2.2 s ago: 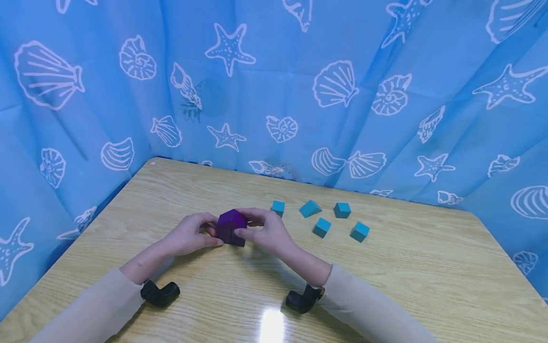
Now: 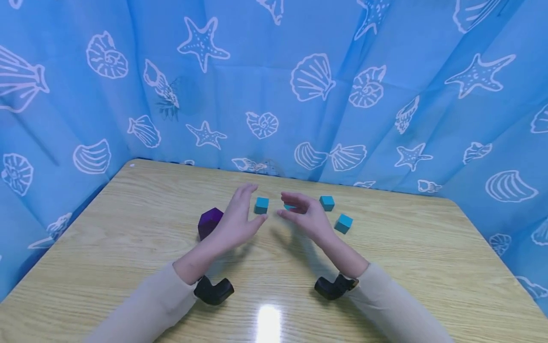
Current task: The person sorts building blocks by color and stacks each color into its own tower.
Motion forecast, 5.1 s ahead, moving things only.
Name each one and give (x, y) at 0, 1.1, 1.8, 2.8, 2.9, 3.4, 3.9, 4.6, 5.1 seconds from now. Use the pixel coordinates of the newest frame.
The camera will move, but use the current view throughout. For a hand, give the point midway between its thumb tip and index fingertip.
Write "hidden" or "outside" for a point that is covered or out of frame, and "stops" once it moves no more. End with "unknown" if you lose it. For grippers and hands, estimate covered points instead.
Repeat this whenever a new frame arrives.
teal cube block: (261, 205) (262, 205) (267, 208) (276, 226) (277, 230) (280, 237) stops
left hand: (267, 199) (262, 205) (270, 208) (278, 226) (279, 230) (281, 238) stops
right hand: (285, 202) (274, 205) (275, 206) (285, 225) (285, 229) (287, 237) (288, 238) (299, 232) (314, 219)

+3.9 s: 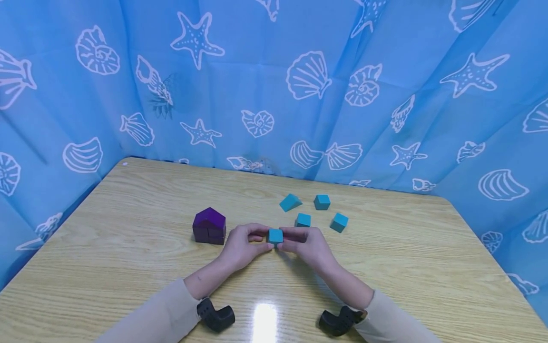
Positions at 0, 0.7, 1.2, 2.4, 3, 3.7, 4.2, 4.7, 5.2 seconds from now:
teal cube block: (303, 221) (303, 221) (303, 221) (302, 221) (298, 225) (290, 235) stops
right hand: (283, 237) (295, 231) (310, 218) (310, 220) (305, 223) (296, 233) (295, 236) (295, 236) (302, 230)

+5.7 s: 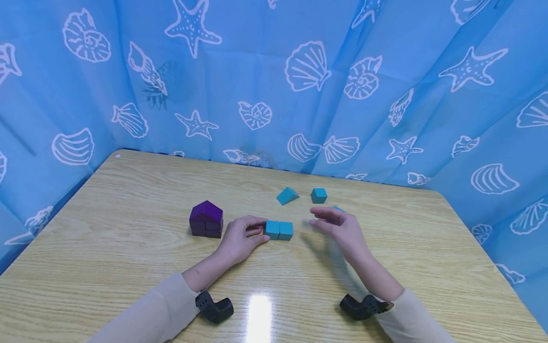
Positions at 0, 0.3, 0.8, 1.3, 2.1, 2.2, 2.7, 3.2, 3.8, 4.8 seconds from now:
teal cube block: (337, 209) (337, 209) (337, 209) (337, 215) (336, 216) (334, 216) (324, 217) (310, 218) (291, 217) (275, 223)
right hand: (317, 216) (330, 209) (343, 206) (341, 210) (339, 212) (338, 213) (328, 213) (314, 215) (295, 215) (278, 219)

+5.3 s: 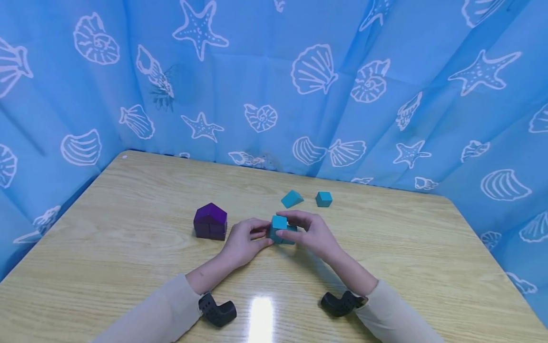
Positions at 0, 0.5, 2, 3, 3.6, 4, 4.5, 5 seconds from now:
teal cube block: (324, 199) (324, 199) (324, 198) (323, 199) (317, 204) (303, 215) (296, 222) (293, 227)
right hand: (283, 222) (293, 215) (330, 196) (332, 196) (324, 202) (310, 212) (300, 220) (297, 224)

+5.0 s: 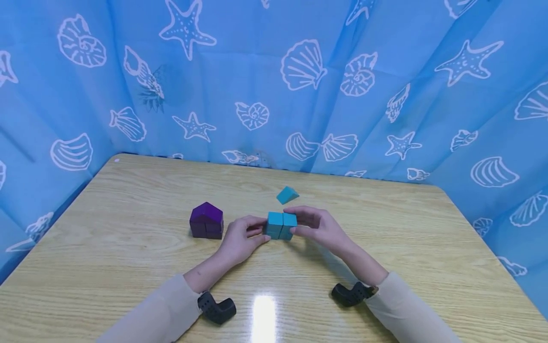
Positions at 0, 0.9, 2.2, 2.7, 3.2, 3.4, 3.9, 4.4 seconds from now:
right hand: (292, 219) (300, 211) (297, 191) (293, 190) (292, 193) (292, 194) (296, 193) (299, 197)

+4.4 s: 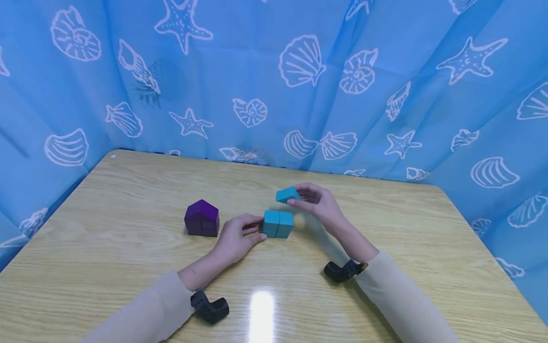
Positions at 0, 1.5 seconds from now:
teal triangular block: (287, 194) (279, 212)
right hand: (296, 196) (285, 214)

